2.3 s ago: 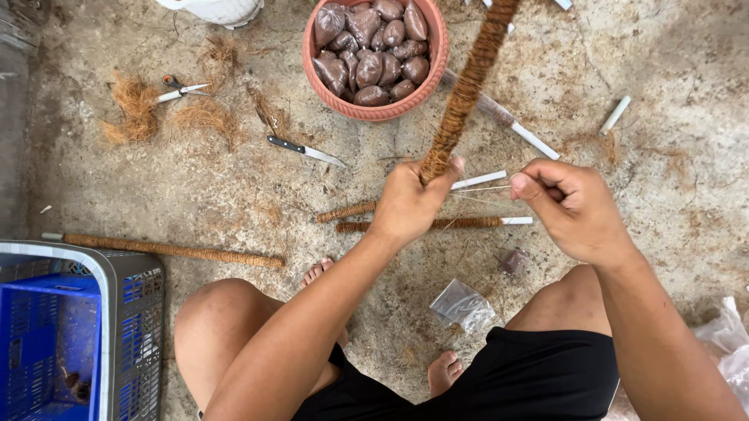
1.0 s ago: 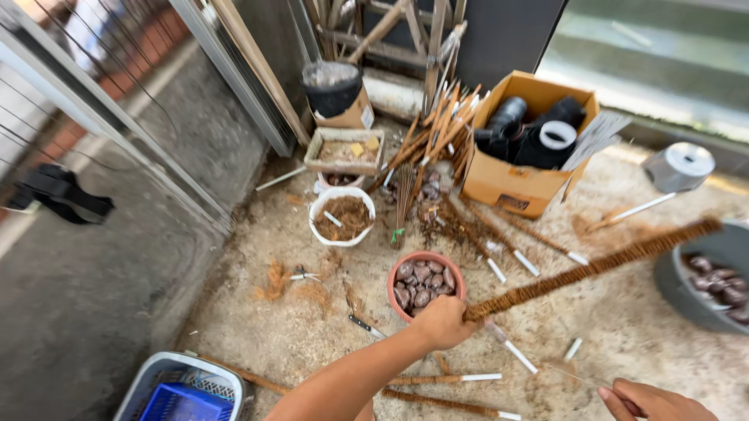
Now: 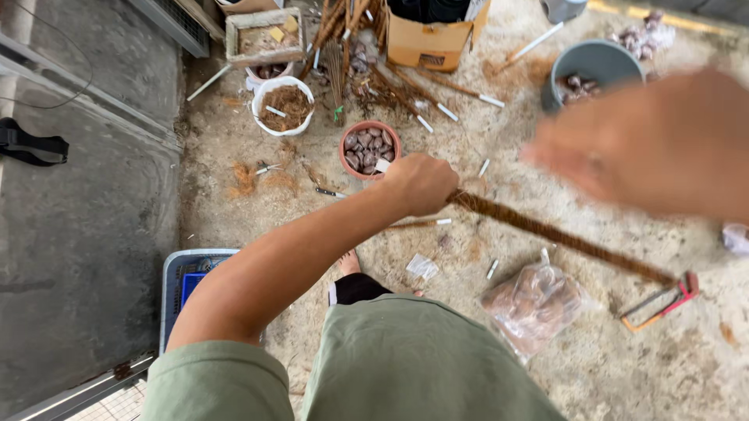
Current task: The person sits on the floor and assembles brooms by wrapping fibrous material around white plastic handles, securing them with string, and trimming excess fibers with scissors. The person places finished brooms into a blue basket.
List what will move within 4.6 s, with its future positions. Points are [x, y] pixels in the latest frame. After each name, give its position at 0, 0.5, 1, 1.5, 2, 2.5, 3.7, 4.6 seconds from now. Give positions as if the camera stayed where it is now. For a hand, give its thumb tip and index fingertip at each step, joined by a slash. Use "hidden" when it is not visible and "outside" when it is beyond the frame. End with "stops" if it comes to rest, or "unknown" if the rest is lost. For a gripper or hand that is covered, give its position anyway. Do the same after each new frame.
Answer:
fiber-wrapped white plastic pole: [532, 227] [524, 329] [377, 178] [375, 133] [570, 212] [538, 322] [399, 125] [530, 318]
left hand: [442, 197]/[433, 198] [422, 249]/[429, 241] [394, 253]/[390, 266] [384, 224]/[381, 237] [437, 209]/[430, 212] [435, 254]/[435, 245] [384, 224]/[380, 234] [425, 240]/[417, 239]
right hand: [547, 179]/[575, 169] [514, 209]/[524, 223] [470, 254]/[488, 267] [476, 254]/[493, 265] [420, 203]/[426, 209] [479, 204]/[510, 218] [445, 250]/[457, 260] [458, 185]/[489, 195]

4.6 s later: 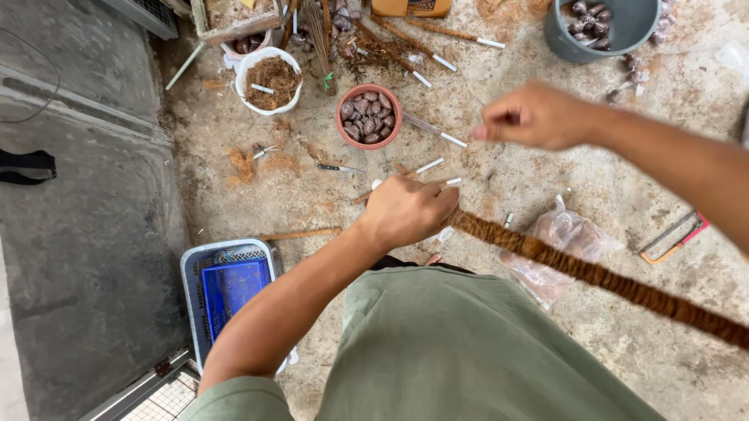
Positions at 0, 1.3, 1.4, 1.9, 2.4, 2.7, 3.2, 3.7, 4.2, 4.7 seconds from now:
fiber-wrapped white plastic pole: [568, 264] [385, 15] outside [593, 17] [580, 254] [542, 278] [406, 165] [436, 152] [455, 154] [495, 144]
left hand: [447, 201]/[439, 201] [391, 160]/[388, 174] [389, 127]/[389, 138] [427, 87]/[415, 93] [462, 176]/[448, 181] [418, 176]/[420, 173] [429, 231]/[419, 242] [424, 223]/[428, 241] [439, 233]/[429, 244] [446, 210]/[435, 213]
right hand: [475, 137]/[508, 143] [445, 162]/[455, 175] [452, 135]/[458, 149] [413, 141]/[432, 140] [481, 145]/[513, 160] [449, 177]/[447, 195] [448, 224]/[465, 231] [465, 209]/[469, 223] [471, 212]/[491, 218] [455, 232]/[465, 236]

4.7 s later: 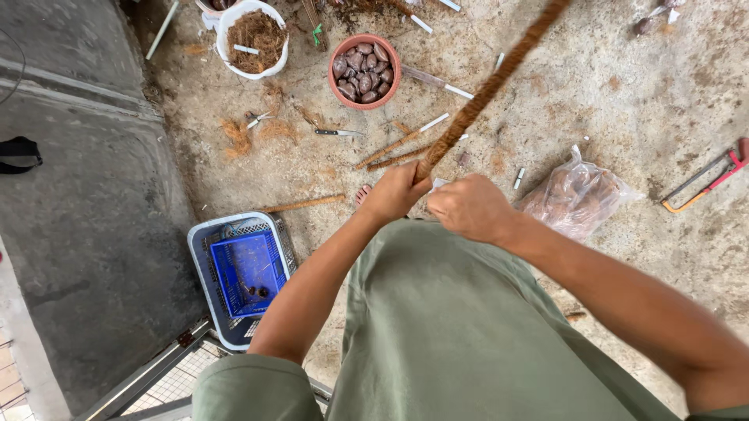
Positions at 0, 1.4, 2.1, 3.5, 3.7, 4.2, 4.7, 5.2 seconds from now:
fiber-wrapped white plastic pole: [480, 103] [514, 238] [414, 92] [410, 150] [416, 153] [404, 143] [392, 135] [393, 127]
left hand: [428, 183]/[416, 187] [400, 198]/[399, 182] [399, 177]/[397, 178] [393, 167]/[390, 171] [386, 163]/[388, 169] [390, 176]/[389, 180] [407, 181]/[407, 179] [422, 161]/[423, 163]
right hand: [435, 211]/[446, 215] [417, 177]/[417, 183] [405, 160]/[404, 168] [405, 175]/[416, 185] [409, 176]/[419, 188] [404, 172]/[415, 181] [412, 173]/[416, 175] [425, 167]/[421, 166]

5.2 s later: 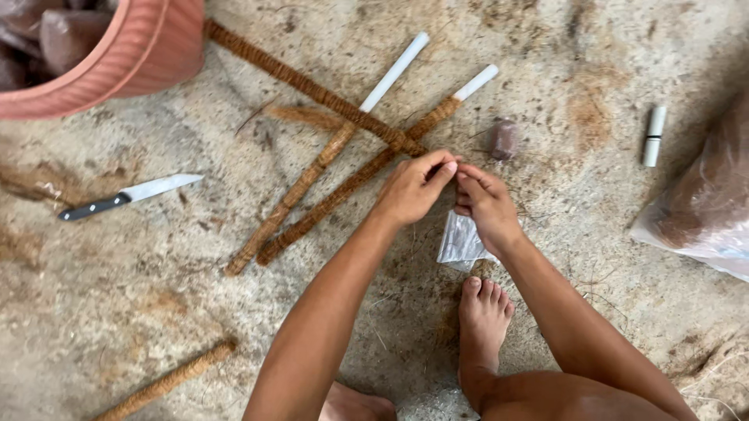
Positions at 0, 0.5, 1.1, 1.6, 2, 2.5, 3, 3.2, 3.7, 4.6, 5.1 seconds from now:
fiber-wrapped white plastic pole: [345, 110] [338, 170] [432, 194] [407, 250] [415, 235] [411, 239] [415, 240] [420, 237] [423, 201] [401, 239] [412, 228]
thin white string: hidden hidden [440, 153] [425, 163] [423, 164] [426, 170] [424, 169] [424, 170] [422, 165] [423, 158] [439, 167]
left hand: [453, 169]/[454, 166] [455, 155]/[443, 139] [438, 177]/[438, 155] [424, 171]/[413, 170] [418, 171]/[410, 173] [425, 180]/[422, 172] [422, 171]/[423, 172] [420, 172]/[420, 176] [412, 167]/[409, 168] [420, 164]/[412, 163] [437, 166]/[434, 162]
right hand: [463, 175]/[450, 173] [455, 174]/[447, 180] [443, 164]/[439, 175] [430, 162]/[433, 178] [429, 172]/[438, 187] [429, 181]/[440, 191] [431, 176]/[437, 185] [430, 170]/[433, 179] [433, 163]/[437, 168] [435, 156]/[428, 159] [434, 173]/[429, 175]

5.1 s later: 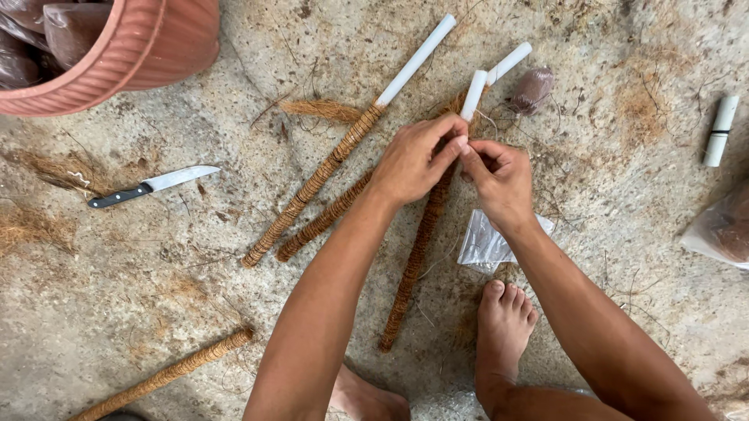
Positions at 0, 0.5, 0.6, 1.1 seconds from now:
fiber-wrapped white plastic pole: [433, 210] [448, 215] [449, 217] [455, 224]
thin white string: [467, 143] [484, 154] [485, 154] [497, 160]
left hand: [465, 142]/[462, 136] [472, 164]/[480, 146] [474, 164]/[481, 149] [492, 163]/[487, 158]
right hand: [461, 149]/[455, 150] [488, 161]/[482, 166] [487, 163]/[483, 166] [502, 164]/[497, 169]

